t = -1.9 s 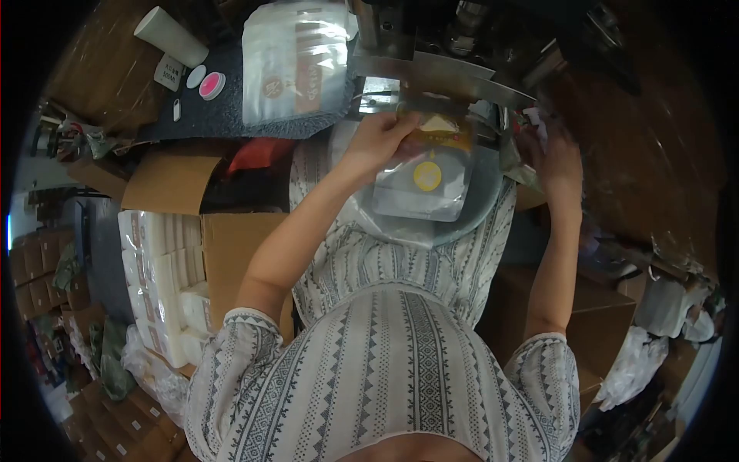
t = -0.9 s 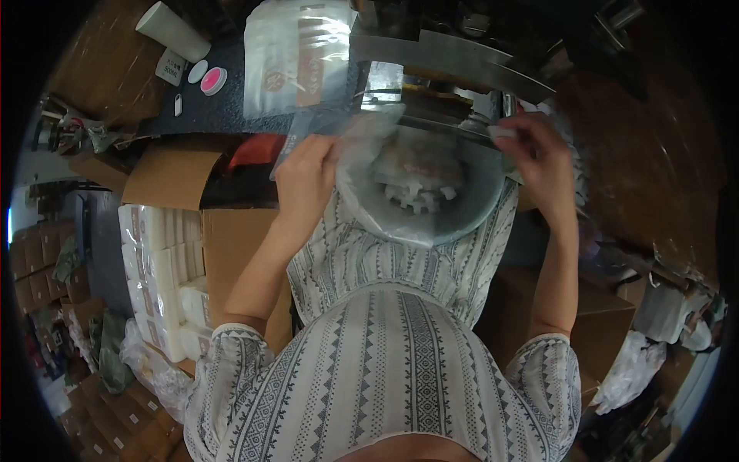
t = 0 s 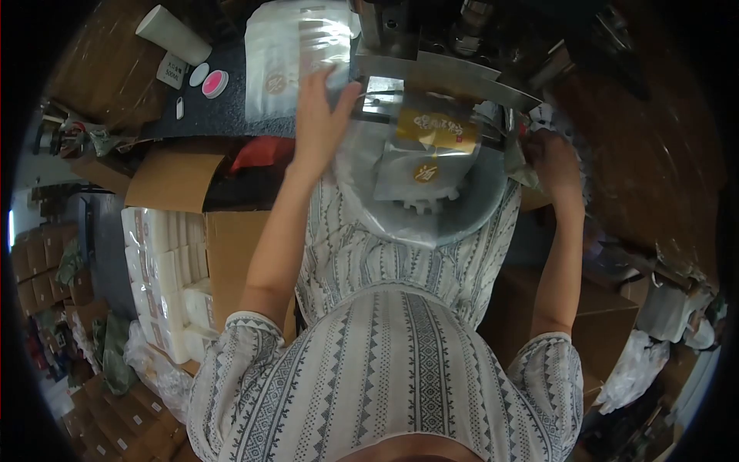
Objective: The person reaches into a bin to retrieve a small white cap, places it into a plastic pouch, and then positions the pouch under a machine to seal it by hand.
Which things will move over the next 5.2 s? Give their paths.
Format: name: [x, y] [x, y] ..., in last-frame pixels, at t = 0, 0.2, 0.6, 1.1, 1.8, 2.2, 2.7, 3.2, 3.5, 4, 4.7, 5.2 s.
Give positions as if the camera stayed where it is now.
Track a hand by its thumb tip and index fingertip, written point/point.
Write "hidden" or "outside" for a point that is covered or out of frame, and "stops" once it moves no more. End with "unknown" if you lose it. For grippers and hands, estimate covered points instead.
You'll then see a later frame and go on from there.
clear pouch with yellow label: [297, 69] [303, 91] [360, 143] [430, 161] [421, 164] hidden hidden hidden hidden hidden hidden hidden
clear pouch with yellow label: hidden hidden [298, 64] [298, 64] [342, 142] [434, 156] [430, 168] [431, 160] [431, 160] [431, 160] hidden hidden
clear pouch with yellow label: hidden hidden hidden hidden [298, 55] [298, 55] [298, 55] [309, 68] [309, 114] [379, 149] [413, 152] [413, 152]
clear pouch with yellow label: hidden hidden hidden hidden hidden hidden hidden hidden hidden [299, 54] [283, 52] [335, 134]
small white spout cap: hidden hidden [417, 143] [427, 123] [440, 98] hidden hidden hidden hidden hidden hidden hidden
small white spout cap: hidden hidden hidden hidden [425, 134] [478, 134] [449, 95] hidden hidden hidden hidden hidden
left hand: [362, 95]/[354, 89] [330, 117]/[319, 104] [362, 167]/[366, 158] [421, 120]/[420, 130] [343, 153]/[340, 149] [425, 165]/[417, 160] [428, 129]/[425, 142] [346, 116]/[323, 81] [314, 133]/[310, 117] [365, 164]/[366, 156] [340, 70]/[310, 52] [320, 154]/[321, 146]
right hand: [535, 144]/[533, 136] [535, 145]/[535, 134] [421, 153]/[418, 126] [530, 134]/[535, 122] [433, 147]/[433, 125] [483, 148]/[481, 126] [498, 137]/[503, 117] [537, 127]/[537, 111] [544, 134]/[546, 121] [436, 150]/[444, 137] [523, 115]/[527, 105] [444, 142]/[439, 117]

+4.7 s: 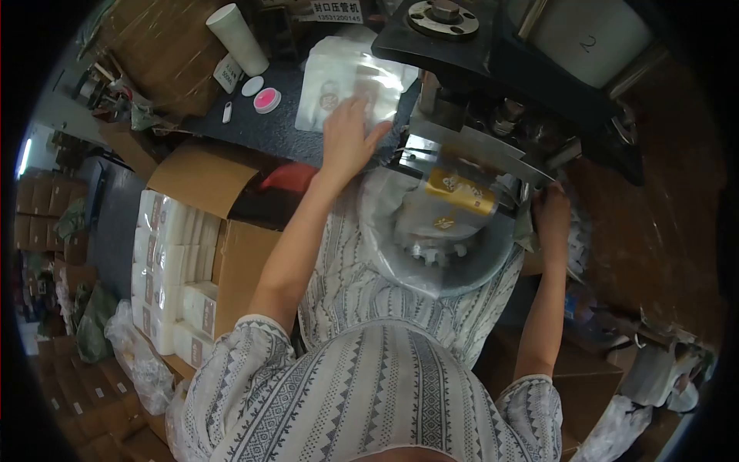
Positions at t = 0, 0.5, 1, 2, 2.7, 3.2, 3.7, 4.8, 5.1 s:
clear pouch with yellow label: [349, 95] [382, 181] [448, 225] [442, 214] [442, 214] hidden hidden hidden hidden
clear pouch with yellow label: hidden [356, 97] [356, 97] [346, 119] [380, 182] [448, 228] [450, 212] hidden hidden
clear pouch with yellow label: hidden hidden hidden hidden [353, 118] [353, 118] [351, 121] [423, 199] [444, 215]
small white spout cap: hidden [462, 192] [472, 166] [462, 175] hidden hidden hidden hidden hidden
small white spout cap: hidden hidden hidden hidden [481, 203] [482, 177] hidden hidden hidden
left hand: [388, 122]/[365, 97] [359, 194]/[361, 188] [449, 209]/[449, 210] [379, 105]/[360, 77] [369, 195]/[374, 187] [447, 215]/[446, 216] [376, 162]/[361, 132] [406, 210]/[406, 205] [432, 228]/[427, 223]
right hand: [537, 188]/[542, 179] [469, 205]/[469, 183] [498, 199]/[500, 181] [549, 217]/[552, 201] [482, 211]/[489, 196] [502, 204]/[511, 186] [539, 209]/[542, 198] [472, 208]/[488, 195] [470, 210]/[482, 195]

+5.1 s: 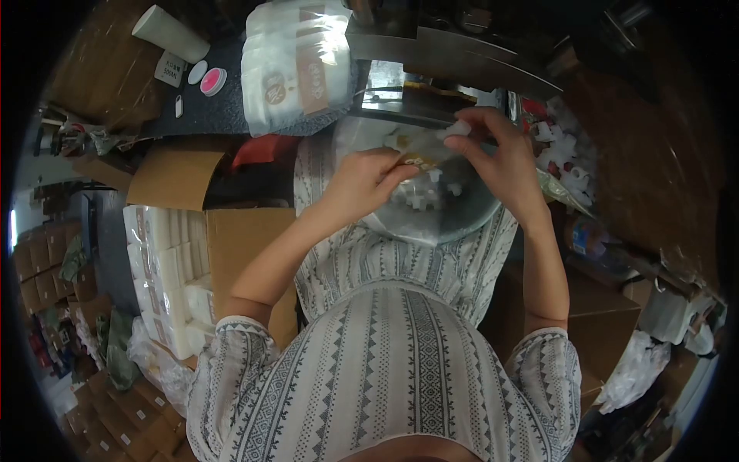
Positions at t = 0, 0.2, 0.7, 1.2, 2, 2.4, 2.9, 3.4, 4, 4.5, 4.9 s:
clear pouch with yellow label: [418, 156] [431, 164] [429, 149] hidden hidden hidden hidden hidden hidden hidden hidden
clear pouch with yellow label: [297, 81] [297, 81] [296, 93] [401, 158] [427, 171] [428, 155] [428, 155] hidden hidden hidden hidden
clear pouch with yellow label: hidden hidden hidden [294, 72] [294, 72] [294, 72] [307, 107] [383, 146] [426, 164] stops
clear pouch with yellow label: hidden hidden hidden hidden hidden hidden hidden [295, 75] [295, 75] [295, 75] [311, 128]
small white spout cap: [457, 129] [451, 92] hidden hidden hidden hidden hidden hidden hidden hidden hidden
small white spout cap: hidden hidden hidden [421, 133] [456, 109] hidden hidden hidden hidden hidden hidden
small white spout cap: hidden hidden hidden hidden hidden hidden hidden [449, 137] [464, 128] hidden hidden
left hand: [408, 173]/[403, 168] [428, 128]/[430, 139] [334, 121]/[322, 106] [389, 171]/[382, 165] [424, 152]/[419, 157] [355, 84]/[333, 71] [313, 131]/[310, 124] [369, 157]/[365, 150] [423, 174]/[415, 172] [354, 85]/[329, 63] [312, 141]/[309, 137]
right hand: [447, 146]/[459, 127] [493, 137]/[506, 114] [548, 135]/[546, 122] [425, 143]/[433, 133] [479, 127]/[487, 118] [543, 152]/[545, 140] [533, 138]/[533, 125] [460, 145]/[456, 123] [465, 148]/[462, 125] [539, 132]/[536, 115] [445, 143]/[442, 115]

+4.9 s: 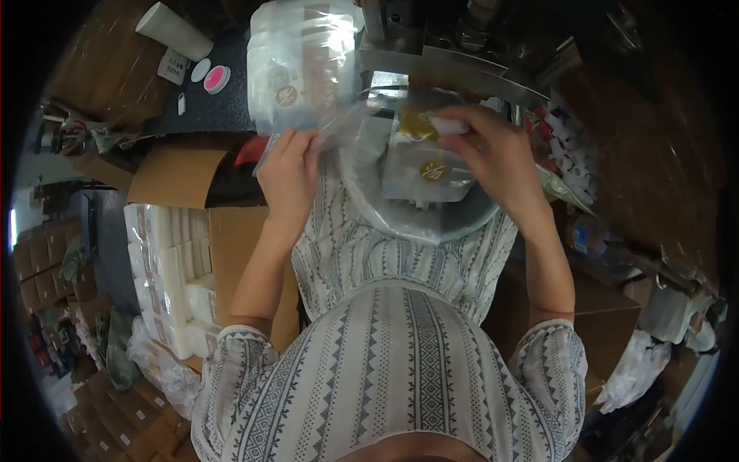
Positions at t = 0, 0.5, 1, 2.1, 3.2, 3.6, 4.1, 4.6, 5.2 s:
clear pouch with yellow label: [318, 125] [430, 162] [432, 150] hidden hidden hidden hidden hidden hidden
clear pouch with yellow label: hidden [301, 85] [307, 86] [432, 161] hidden hidden hidden hidden hidden
clear pouch with yellow label: hidden hidden hidden [301, 70] [432, 155] [430, 161] [430, 161] hidden hidden
clear pouch with yellow label: hidden hidden hidden hidden [300, 65] [303, 67] [377, 138] [433, 159] [430, 148]
clear pouch with yellow label: hidden hidden hidden hidden hidden hidden [301, 63] [301, 63] [313, 83]
small white spout cap: [448, 125] [451, 89] hidden hidden hidden hidden hidden hidden hidden
left hand: [318, 139]/[315, 134] [429, 129]/[425, 141] [336, 123]/[323, 101] [424, 124]/[426, 137] [428, 125]/[426, 139] [333, 96]/[317, 81] [365, 155]/[366, 149] [420, 116]/[421, 129] [319, 128]/[321, 110]
right hand: [451, 141]/[447, 113] [495, 137]/[502, 106] [542, 133]/[541, 120] [540, 131]/[546, 119] [503, 135]/[509, 114] [540, 129]/[540, 115] [435, 139]/[445, 129] [556, 160]/[568, 153] [533, 137]/[542, 130]

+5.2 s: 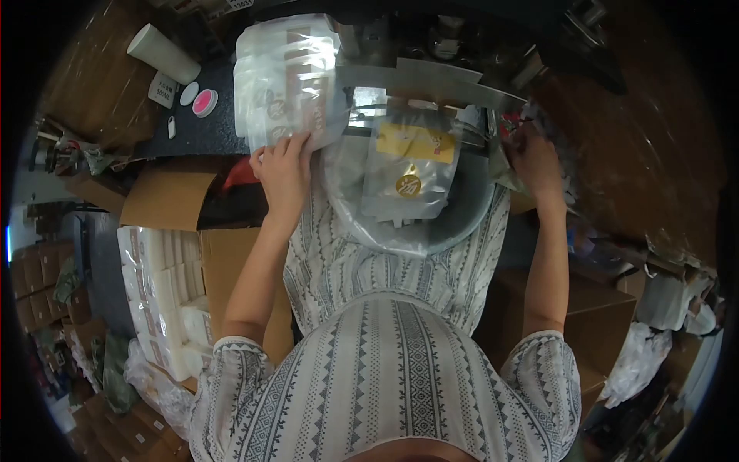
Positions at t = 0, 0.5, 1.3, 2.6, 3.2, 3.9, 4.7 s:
clear pouch with yellow label: [297, 106] [354, 162] [411, 169] hidden hidden hidden hidden
clear pouch with yellow label: hidden [287, 98] [286, 102] [407, 175] [407, 175] hidden hidden
clear pouch with yellow label: hidden hidden hidden [292, 102] [316, 149] [416, 168] [414, 161]
clear pouch with yellow label: hidden hidden hidden hidden [284, 86] [284, 86] [316, 144]
small white spout cap: hidden hidden hidden hidden [515, 136] [474, 122] [421, 108]
left hand: [304, 149]/[305, 131] [335, 172]/[338, 163] [321, 130]/[309, 111] [324, 146]/[312, 118] [320, 164]/[318, 159] [412, 131]/[411, 143] [303, 160]/[301, 154]
right hand: [511, 144]/[519, 136] [434, 162]/[439, 133] [525, 153]/[525, 141] [528, 146]/[528, 131] [509, 150]/[513, 133] [498, 158]/[507, 133] [499, 148]/[502, 129]

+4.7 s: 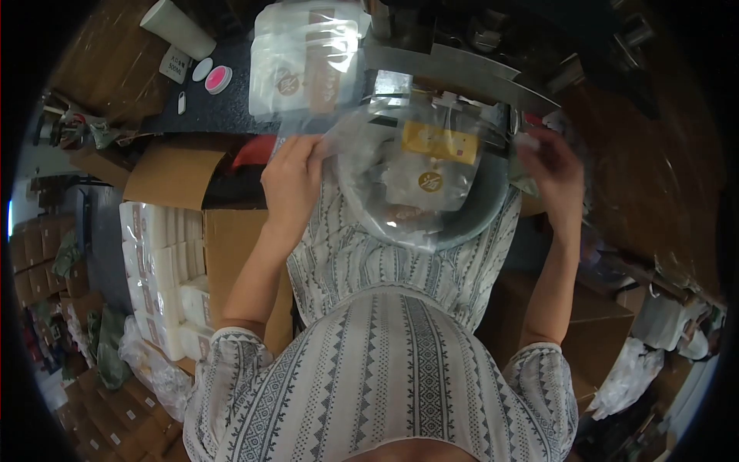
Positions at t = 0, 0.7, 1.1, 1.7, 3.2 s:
clear pouch with yellow label: [335, 129] [435, 162] [434, 158] [434, 158] hidden
clear pouch with yellow label: [307, 74] [307, 74] [316, 97] [346, 134] [424, 173]
clear pouch with yellow label: hidden hidden hidden [306, 69] [349, 143]
small white spout cap: [525, 141] hidden hidden [428, 150] hidden
small white spout cap: hidden hidden hidden [497, 144] [444, 114]
left hand: [319, 145]/[318, 138] [431, 124]/[433, 137] [334, 133]/[326, 102] [341, 147]/[341, 141] [350, 155]/[350, 149]
right hand: [521, 152]/[526, 132] [529, 153]/[536, 130] [541, 146]/[548, 134] [499, 162]/[502, 136] [443, 151]/[444, 127]

